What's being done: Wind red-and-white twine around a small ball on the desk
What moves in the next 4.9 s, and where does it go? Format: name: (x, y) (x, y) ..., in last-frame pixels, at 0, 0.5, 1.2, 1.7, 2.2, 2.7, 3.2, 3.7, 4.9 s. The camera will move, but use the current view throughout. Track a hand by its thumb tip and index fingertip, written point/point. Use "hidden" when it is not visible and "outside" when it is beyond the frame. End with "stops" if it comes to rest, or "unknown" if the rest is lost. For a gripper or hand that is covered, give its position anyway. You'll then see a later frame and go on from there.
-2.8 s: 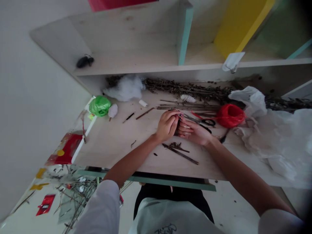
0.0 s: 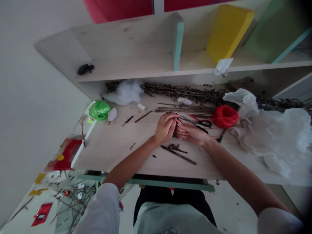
red, white and black twine-wrapped ball: (176, 125) (176, 124) (177, 123) (177, 123) (176, 123) (176, 124) (176, 123) (174, 122) (170, 120)
left hand: (174, 123)/(179, 122) (175, 123)/(180, 121) (176, 126)/(178, 128) (179, 127)/(177, 130) (179, 127)/(177, 130) (176, 122)/(175, 126) (174, 119)/(174, 121) (172, 119)/(172, 122) (166, 113)/(167, 117)
right hand: (177, 122)/(183, 130) (177, 123)/(182, 132) (178, 127)/(183, 135) (178, 129)/(185, 135) (179, 130)/(186, 137) (179, 125)/(184, 132) (180, 118)/(182, 127) (176, 124)/(181, 129) (176, 125)/(179, 128)

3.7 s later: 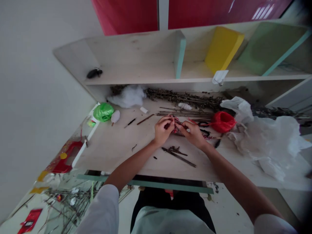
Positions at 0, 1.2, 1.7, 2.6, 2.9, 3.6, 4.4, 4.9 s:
left hand: (174, 122)/(174, 125) (168, 116)/(169, 120) (167, 114)/(170, 119) (171, 118)/(175, 121) (176, 121)/(176, 123) (176, 121)/(176, 125) (172, 119)/(171, 126) (166, 115)/(168, 117)

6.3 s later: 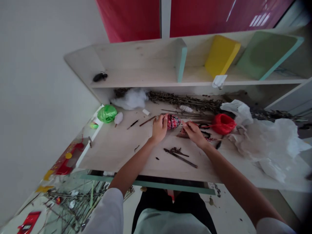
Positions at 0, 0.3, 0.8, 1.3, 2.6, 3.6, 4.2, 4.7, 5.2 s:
red, white and black twine-wrapped ball: (173, 122) (174, 122) (177, 122) (175, 120) (183, 131) (182, 131) stops
left hand: (167, 116)/(169, 117) (168, 117)/(170, 118) (169, 117)/(167, 125) (165, 115)/(166, 122) (175, 122)/(175, 127) (170, 116)/(169, 124) (172, 117)/(170, 124) (172, 118)/(170, 124) (168, 116)/(168, 123)
right hand: (183, 123)/(184, 130) (183, 123)/(185, 129) (188, 120)/(187, 126) (188, 121)/(186, 126) (198, 115)/(195, 123) (201, 111)/(198, 117) (200, 112)/(200, 115) (197, 115)/(198, 113) (191, 120)/(193, 121)

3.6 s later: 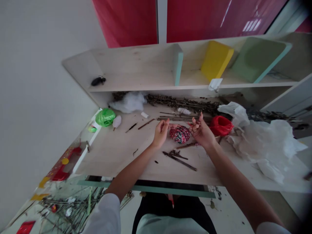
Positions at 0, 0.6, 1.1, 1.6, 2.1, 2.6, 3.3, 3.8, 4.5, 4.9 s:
left hand: (169, 119)/(168, 127) (170, 120)/(169, 127) (170, 121)/(169, 127) (166, 119)/(167, 125) (167, 119)/(167, 124) (170, 120)/(168, 128) (175, 127)/(173, 134) stops
right hand: (199, 114)/(196, 120) (198, 115)/(198, 117) (195, 117)/(196, 116) (189, 123)/(191, 124) (187, 126)/(189, 125) (187, 127)/(187, 126) (185, 129)/(182, 125) (184, 132)/(180, 126) stops

